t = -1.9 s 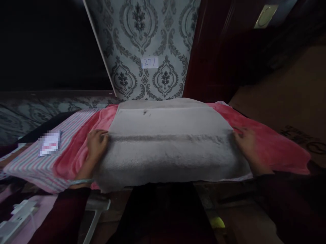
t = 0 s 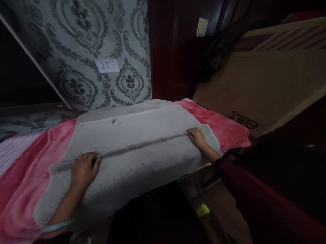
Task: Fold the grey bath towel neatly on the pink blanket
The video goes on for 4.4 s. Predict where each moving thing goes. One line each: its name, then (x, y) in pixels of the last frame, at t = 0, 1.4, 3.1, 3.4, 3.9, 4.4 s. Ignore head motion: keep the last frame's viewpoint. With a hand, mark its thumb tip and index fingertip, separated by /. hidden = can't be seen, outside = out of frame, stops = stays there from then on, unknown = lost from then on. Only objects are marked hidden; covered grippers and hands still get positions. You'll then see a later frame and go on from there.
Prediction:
grey bath towel: (138, 155) (151, 157) (146, 157) (144, 164) (143, 152) (143, 142)
left hand: (99, 158)/(98, 157) (85, 169)/(88, 163) (80, 166)/(81, 169) (62, 171)/(64, 174) unknown
right hand: (186, 134)/(184, 134) (190, 136)/(189, 136) (193, 135)/(189, 134) (202, 132)/(198, 132) unknown

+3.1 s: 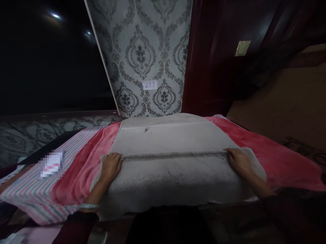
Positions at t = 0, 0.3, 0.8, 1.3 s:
grey bath towel: (173, 165) (172, 171) (173, 159) (173, 149)
left hand: (122, 158)/(122, 161) (114, 158)/(113, 161) unknown
right hand: (227, 153)/(222, 152) (241, 153)/(235, 151) unknown

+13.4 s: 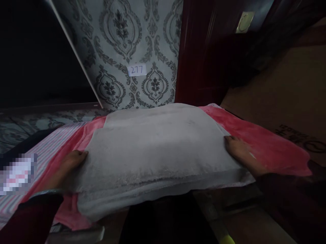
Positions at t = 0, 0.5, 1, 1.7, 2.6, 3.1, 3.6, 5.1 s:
grey bath towel: (155, 152) (158, 153) (158, 155) (160, 155) (159, 149) (162, 146) (159, 144) (156, 141)
left hand: (85, 150)/(83, 157) (136, 128)/(137, 125) (140, 123)/(140, 126) (136, 124)/(134, 128) (122, 124)/(113, 129) (144, 125)/(142, 126) (143, 123)/(139, 125) unknown
right hand: (228, 141)/(224, 140) (181, 126)/(178, 122) (174, 121)/(173, 122) (175, 123)/(173, 125) (176, 121)/(176, 122) (192, 120)/(192, 120) (197, 118)/(197, 119) (194, 118)/(193, 117)

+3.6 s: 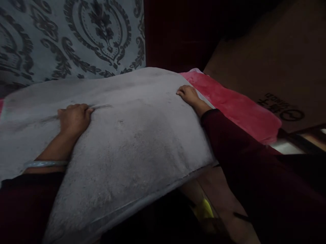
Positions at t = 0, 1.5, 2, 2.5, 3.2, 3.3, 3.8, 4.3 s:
grey bath towel: (127, 136) (123, 131) (125, 134) (115, 143) (108, 155) (105, 155) (106, 148) (109, 148)
right hand: (177, 92)/(176, 93) (173, 92)/(171, 91) (207, 114)/(203, 106) (221, 123)/(219, 123) (226, 129)/(223, 127) (233, 129)/(229, 130) (228, 131)/(230, 134) (229, 129)/(228, 130)

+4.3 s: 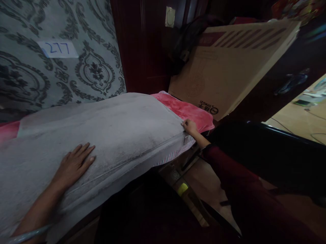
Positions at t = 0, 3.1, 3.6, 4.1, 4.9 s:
grey bath towel: (104, 142) (117, 143) (122, 139) (119, 142) (108, 149)
left hand: (91, 156)/(95, 147) outside (97, 156)/(94, 143) (122, 159)/(119, 146) (86, 159)/(89, 148)
right hand: (183, 124)/(182, 125) (179, 124)/(182, 125) (142, 134)/(140, 125) (134, 147)/(131, 138) (120, 154)/(115, 146)

